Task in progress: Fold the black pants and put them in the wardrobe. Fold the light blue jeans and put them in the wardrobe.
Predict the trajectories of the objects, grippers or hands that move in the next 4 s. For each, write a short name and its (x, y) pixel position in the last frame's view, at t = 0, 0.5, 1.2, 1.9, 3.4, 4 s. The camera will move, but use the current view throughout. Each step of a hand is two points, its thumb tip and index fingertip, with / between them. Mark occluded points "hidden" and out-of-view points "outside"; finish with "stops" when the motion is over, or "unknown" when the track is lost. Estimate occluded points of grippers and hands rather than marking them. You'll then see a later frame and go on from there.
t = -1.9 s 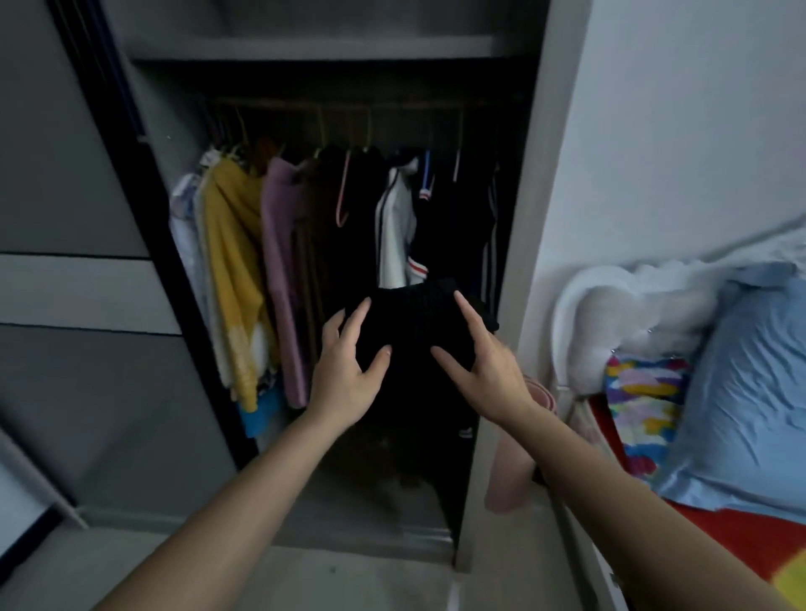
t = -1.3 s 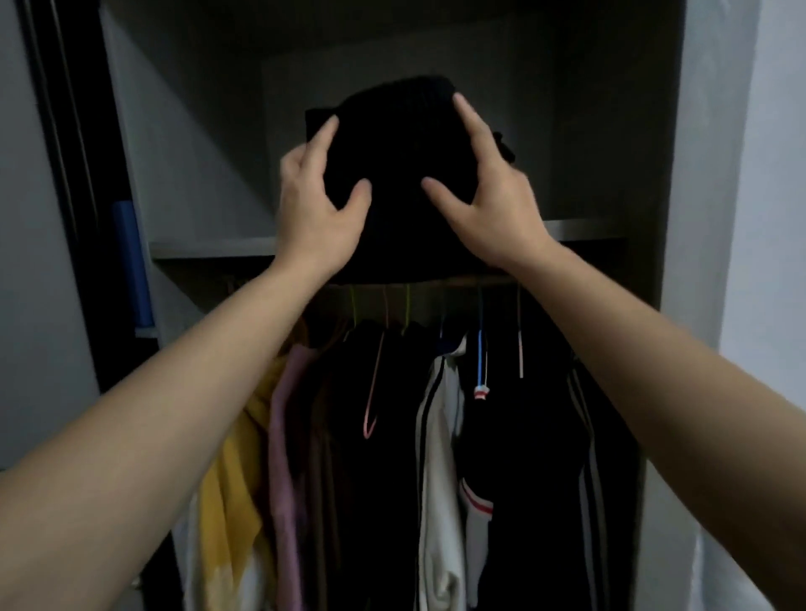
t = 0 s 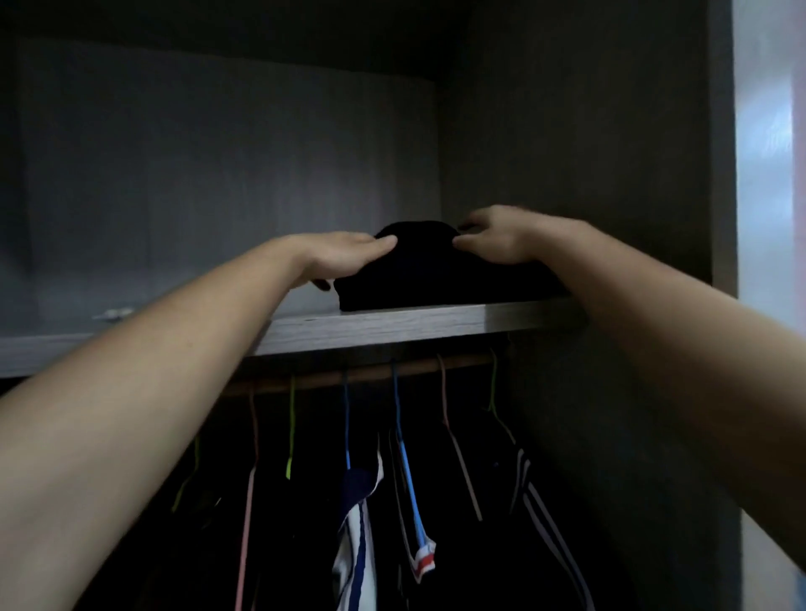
folded black pants: (422, 267) (404, 271) (392, 273) (403, 282) hidden hidden
left hand: (400, 235)/(389, 252) (379, 302)/(380, 259) (365, 297)/(350, 300) (364, 205)/(333, 166) unknown
right hand: (448, 238)/(455, 227) (426, 301)/(404, 260) (418, 293)/(409, 275) (473, 229)/(486, 173) unknown

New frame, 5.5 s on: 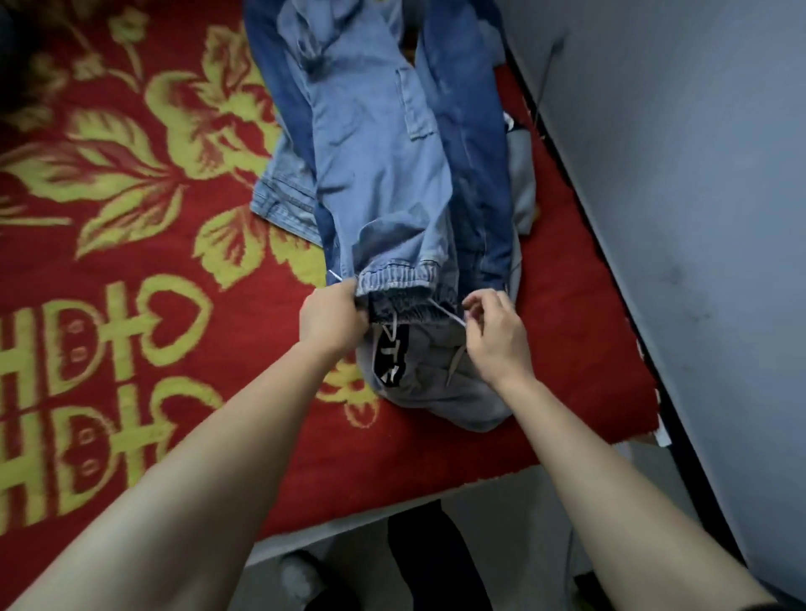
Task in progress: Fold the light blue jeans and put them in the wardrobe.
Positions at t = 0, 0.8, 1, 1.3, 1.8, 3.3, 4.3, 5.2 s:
light blue cargo jeans with drawstring: (380, 164) (63, 375) (27, 444) (54, 484) (46, 450) outside outside (154, 421)
left hand: (353, 305)/(355, 299) outside outside outside outside unknown
right hand: (473, 319)/(466, 308) outside outside outside unknown

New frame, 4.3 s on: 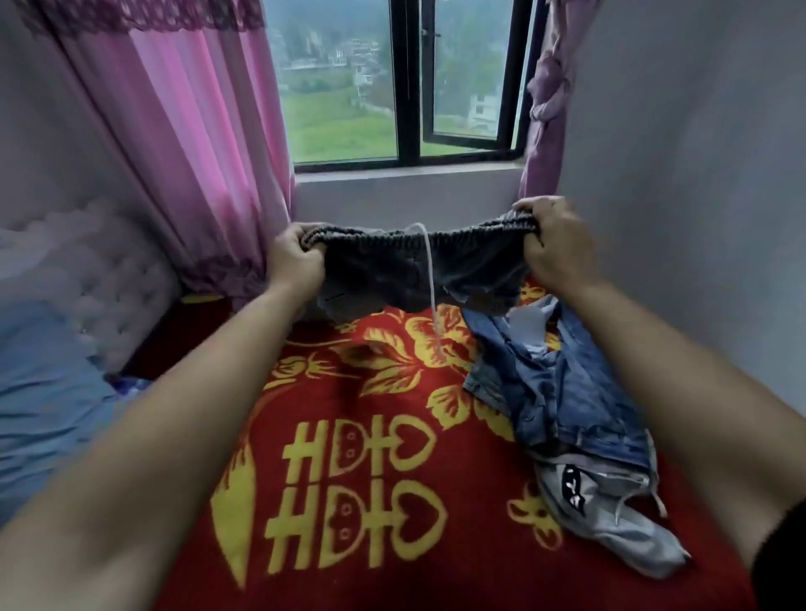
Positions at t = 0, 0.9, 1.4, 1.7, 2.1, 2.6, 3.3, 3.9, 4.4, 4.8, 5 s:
light blue cargo jeans with drawstring: (409, 275) (420, 518) (422, 534) (420, 535) (422, 539) (422, 522) (424, 530) (393, 495) (367, 526) (360, 511) (363, 497)
left hand: (323, 246)/(325, 233) outside outside outside outside outside outside (390, 594)/(385, 584) outside (323, 584)/(315, 568) (340, 520)/(338, 496)
right hand: (537, 236)/(521, 209) outside outside outside outside outside/(520, 598) (511, 532)/(510, 531) (403, 489)/(404, 481) (339, 547)/(338, 514) (380, 530)/(384, 502) (372, 516)/(385, 507)

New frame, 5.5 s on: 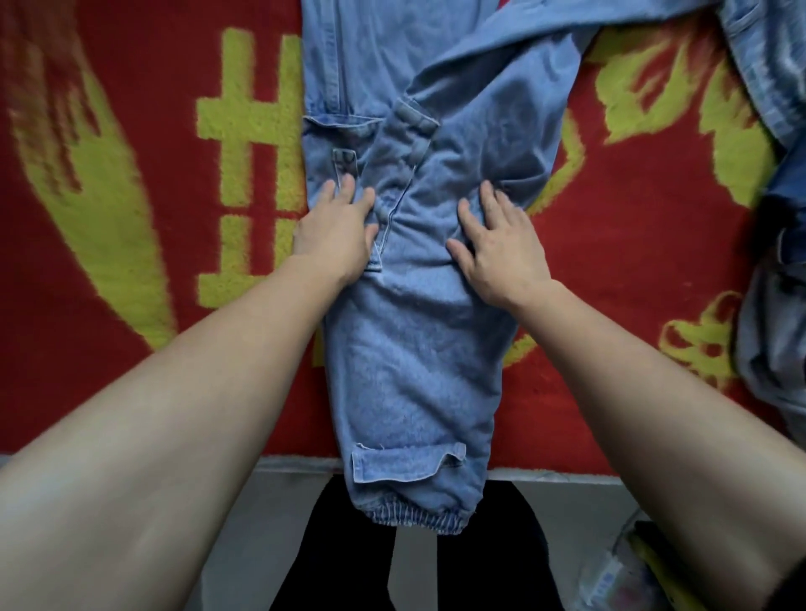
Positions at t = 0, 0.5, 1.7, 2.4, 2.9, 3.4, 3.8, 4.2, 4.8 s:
light blue cargo jeans with drawstring: (422, 214) (426, 199) (397, 213) (411, 153) (407, 103) (412, 116) (412, 116) (409, 100) (414, 70)
left hand: (372, 221)/(366, 185) (369, 217)/(363, 182) (314, 185)/(307, 192) (352, 48)/outside (358, 35)/outside (337, 15)/outside outside outside outside
right hand: (453, 239)/(467, 197) (454, 230)/(471, 192) (343, 93)/(344, 72) outside outside outside outside outside outside

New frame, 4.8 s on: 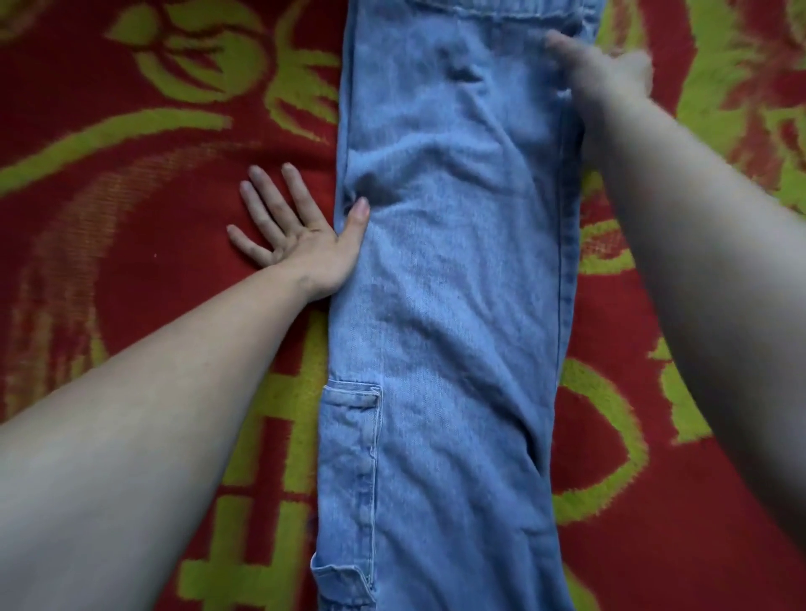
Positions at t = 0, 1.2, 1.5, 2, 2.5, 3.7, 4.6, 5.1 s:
light blue cargo jeans with drawstring: (451, 340) (448, 517) (444, 532) (442, 524) (436, 551) (438, 476) outside outside
left hand: (366, 202)/(283, 164) (334, 360)/(316, 404) (369, 386)/(348, 383) (363, 406)/(332, 400) (363, 460)/(351, 474) (372, 292)/(373, 284) outside outside/(397, 576)
right hand: (538, 34)/(578, 62) (535, 429)/(524, 392) (543, 420)/(541, 388) (534, 458)/(517, 415) (522, 504)/(506, 460) (532, 276)/(541, 288) outside outside/(559, 605)

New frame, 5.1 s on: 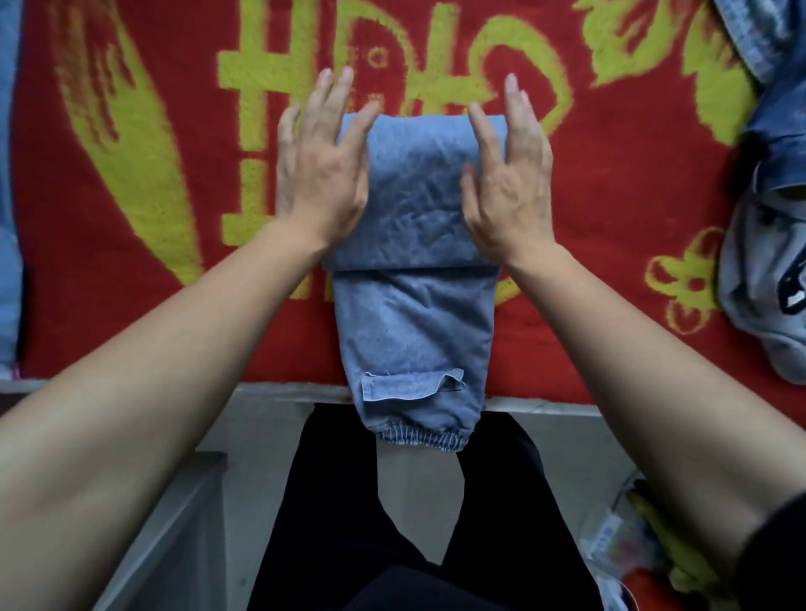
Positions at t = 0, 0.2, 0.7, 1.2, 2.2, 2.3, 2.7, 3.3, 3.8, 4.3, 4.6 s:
light blue cargo jeans with drawstring: (413, 258) (408, 256) (406, 252) (408, 259) (415, 291) (415, 291) (410, 226) (402, 206) (410, 202) stops
left hand: (360, 147)/(370, 107) (389, 203)/(369, 149) (398, 204)/(374, 145) (391, 384)/(351, 381) (390, 369)/(376, 386) (384, 376)/(387, 389) (333, 189)/(347, 200) (375, 180)/(320, 195) (382, 175)/(309, 201) (400, 310)/(401, 241) (373, 271)/(400, 217)
right hand: (474, 166)/(480, 107) (430, 206)/(449, 149) (421, 207)/(444, 151) (434, 402)/(471, 350) (458, 396)/(451, 405) (467, 394)/(461, 409) (510, 160)/(480, 195) (491, 128)/(487, 137) (440, 223)/(513, 175) (439, 288)/(461, 226) (450, 264)/(436, 209)

